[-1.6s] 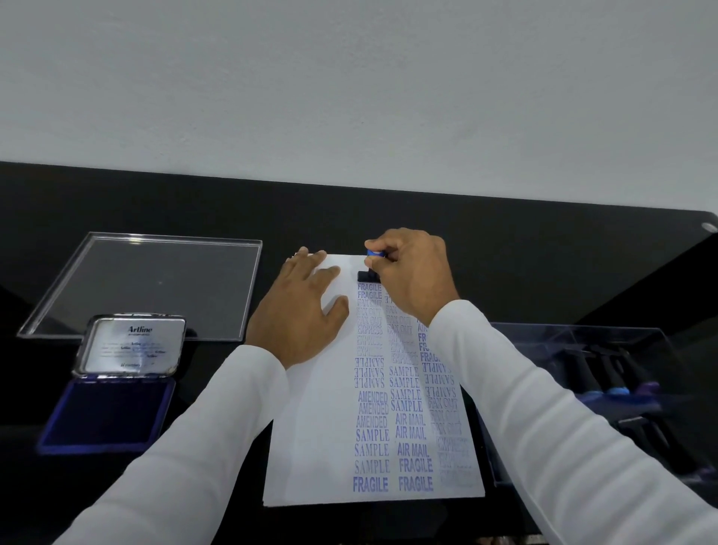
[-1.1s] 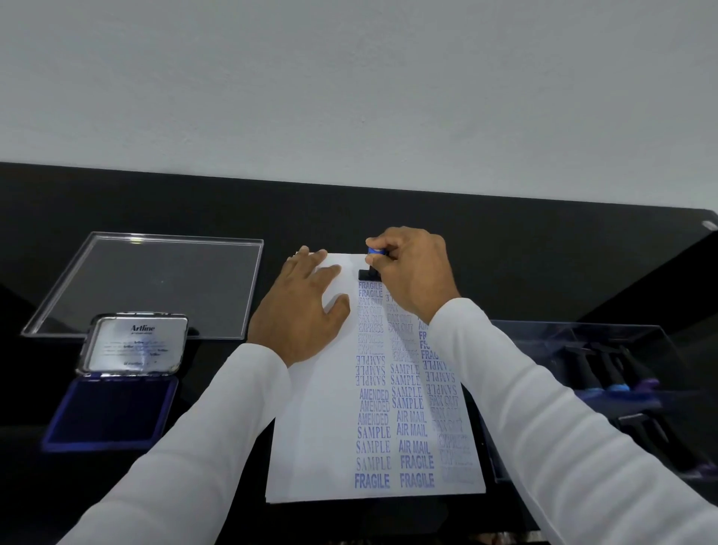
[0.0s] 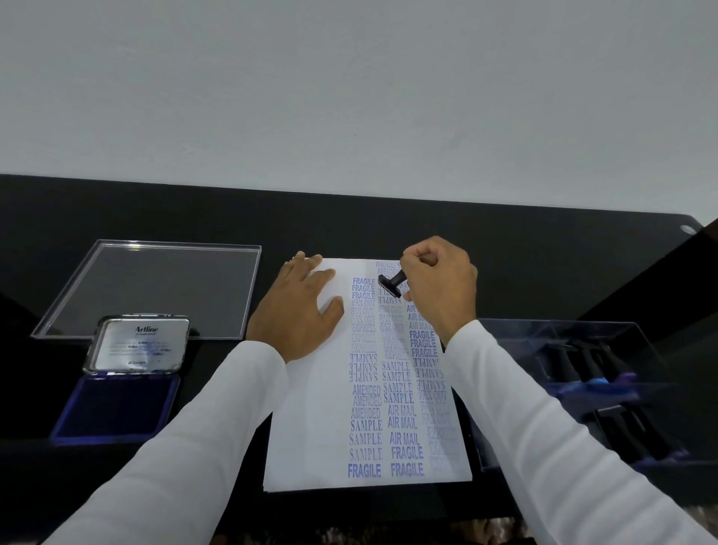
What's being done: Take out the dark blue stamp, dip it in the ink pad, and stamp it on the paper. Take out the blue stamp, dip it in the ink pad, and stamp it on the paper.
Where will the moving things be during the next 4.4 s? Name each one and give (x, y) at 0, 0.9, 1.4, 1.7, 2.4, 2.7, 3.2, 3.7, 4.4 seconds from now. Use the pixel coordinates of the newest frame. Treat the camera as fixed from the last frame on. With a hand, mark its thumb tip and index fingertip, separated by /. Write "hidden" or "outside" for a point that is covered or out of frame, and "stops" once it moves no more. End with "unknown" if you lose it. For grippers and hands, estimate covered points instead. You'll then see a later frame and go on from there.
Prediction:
dark blue-capped black stamp: (396, 281) (507, 329) (554, 367) (547, 365) (541, 368) (550, 376) (567, 392) stops
light blue-capped black stamp: hidden (522, 438) (522, 438) (522, 438) (522, 438) (522, 438) (526, 426) (529, 413) (465, 381)
left hand: (343, 295)/(331, 266) (437, 344)/(418, 302) (466, 380)/(455, 341) (465, 382)/(452, 341) (465, 380)/(452, 339) (465, 381)/(451, 340) (466, 383)/(452, 339) (466, 384)/(450, 341) (400, 373)/(383, 324)
right hand: (410, 254)/(406, 257) (525, 301)/(518, 303) (557, 357)/(546, 340) (551, 363)/(543, 350) (548, 357)/(534, 355) (537, 397)/(542, 405) (510, 433)/(515, 446) (534, 412)/(520, 386) (460, 372)/(454, 354)

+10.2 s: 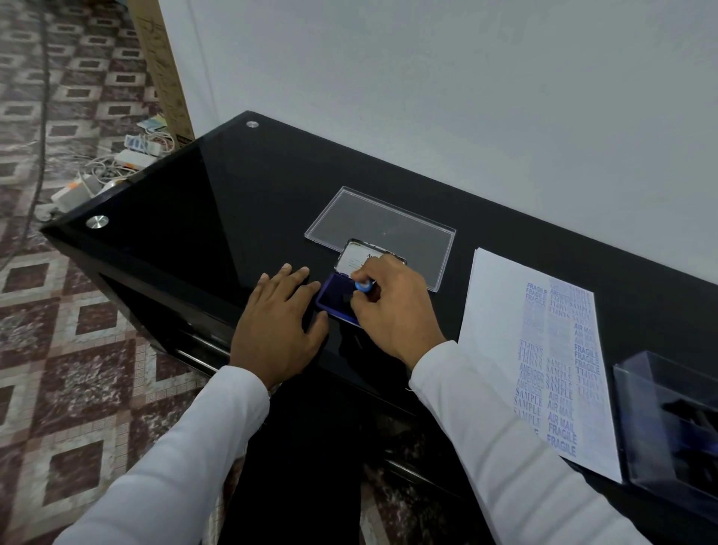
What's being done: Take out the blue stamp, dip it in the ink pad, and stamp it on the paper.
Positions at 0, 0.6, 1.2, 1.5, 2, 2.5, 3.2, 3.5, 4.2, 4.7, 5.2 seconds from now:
light blue-capped black stamp: (359, 292) (358, 289) (358, 288) (360, 291) (360, 290) (425, 281) (562, 278) (563, 271) (555, 271) stops
left hand: (323, 312)/(315, 283) (323, 312)/(316, 283) (324, 312)/(315, 284) (323, 312)/(315, 284) (324, 311)/(316, 282) (390, 296)/(379, 260) (518, 288)/(510, 258) (527, 285)/(519, 260) (521, 287)/(512, 264) stops
right hand: (360, 290)/(357, 279) (359, 287)/(356, 272) (360, 282)/(356, 263) (360, 288)/(357, 271) (358, 286)/(355, 267) (430, 277)/(428, 255) (565, 273)/(569, 257) (565, 266)/(567, 251) (558, 265)/(559, 250) (555, 266)/(556, 251) (554, 265)/(554, 257)

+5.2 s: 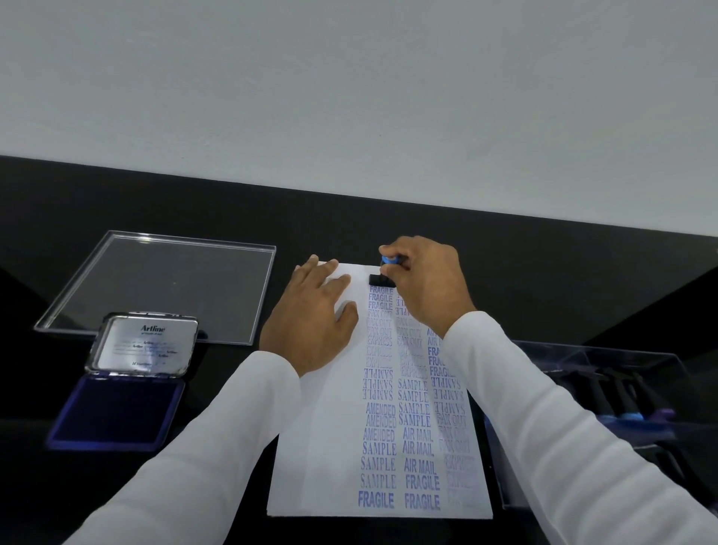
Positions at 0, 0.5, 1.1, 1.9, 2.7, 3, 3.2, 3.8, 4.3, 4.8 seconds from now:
light blue-capped black stamp: (386, 270) (386, 270) (386, 269) (385, 269) (385, 271) (385, 270) (385, 270) (385, 270) (415, 263) (419, 267)
right hand: (384, 262)/(385, 250) (383, 262)/(383, 248) (385, 260)/(384, 246) (384, 261)/(384, 245) (384, 262)/(382, 253) (384, 261)/(383, 248) (383, 261)/(383, 251) (384, 261)/(383, 249) (437, 249)/(436, 234) (443, 259)/(436, 250)

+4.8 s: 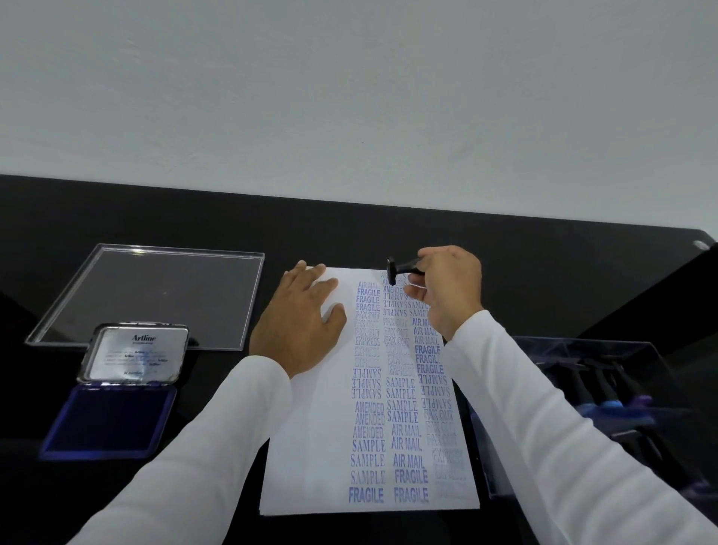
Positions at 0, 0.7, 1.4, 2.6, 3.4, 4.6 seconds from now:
light blue-capped black stamp: (404, 269) (403, 268) (368, 271) (74, 413) (79, 417) (80, 418)
left hand: (344, 300)/(334, 273) (344, 300)/(333, 274) (315, 300)/(304, 271) (43, 467)/(35, 398) (50, 460)/(46, 403) (47, 461)/(44, 401)
right hand: (427, 260)/(420, 251) (425, 259)/(418, 251) (391, 259)/(383, 251) (63, 409)/(55, 383) (67, 416)/(66, 393) (70, 416)/(72, 397)

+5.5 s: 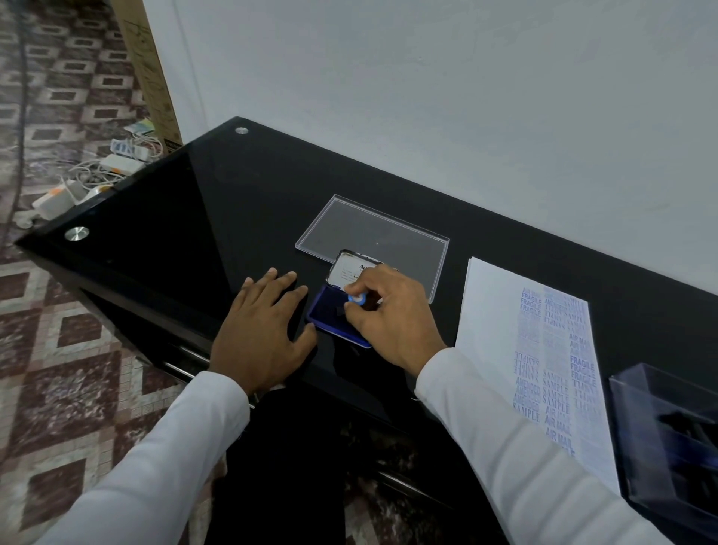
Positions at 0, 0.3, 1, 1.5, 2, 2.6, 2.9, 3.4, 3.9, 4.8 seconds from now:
light blue-capped black stamp: (352, 303) (351, 298) (351, 298) (352, 300) (352, 300) (395, 291) (482, 294) (558, 290) (558, 273) (548, 275)
left hand: (315, 322)/(302, 286) (314, 321)/(303, 287) (313, 322)/(302, 287) (314, 323)/(303, 286) (314, 322)/(303, 286) (351, 309)/(340, 271) (426, 309)/(416, 269) (508, 301)/(495, 268) (522, 288)/(514, 262) (514, 290)/(506, 267)
right hand: (349, 302)/(350, 290) (349, 291)/(348, 273) (349, 292)/(349, 273) (349, 295)/(350, 281) (349, 296)/(350, 281) (396, 286)/(397, 269) (480, 288)/(480, 272) (562, 283)/(564, 271) (560, 265)/(562, 256) (548, 268)/(549, 257)

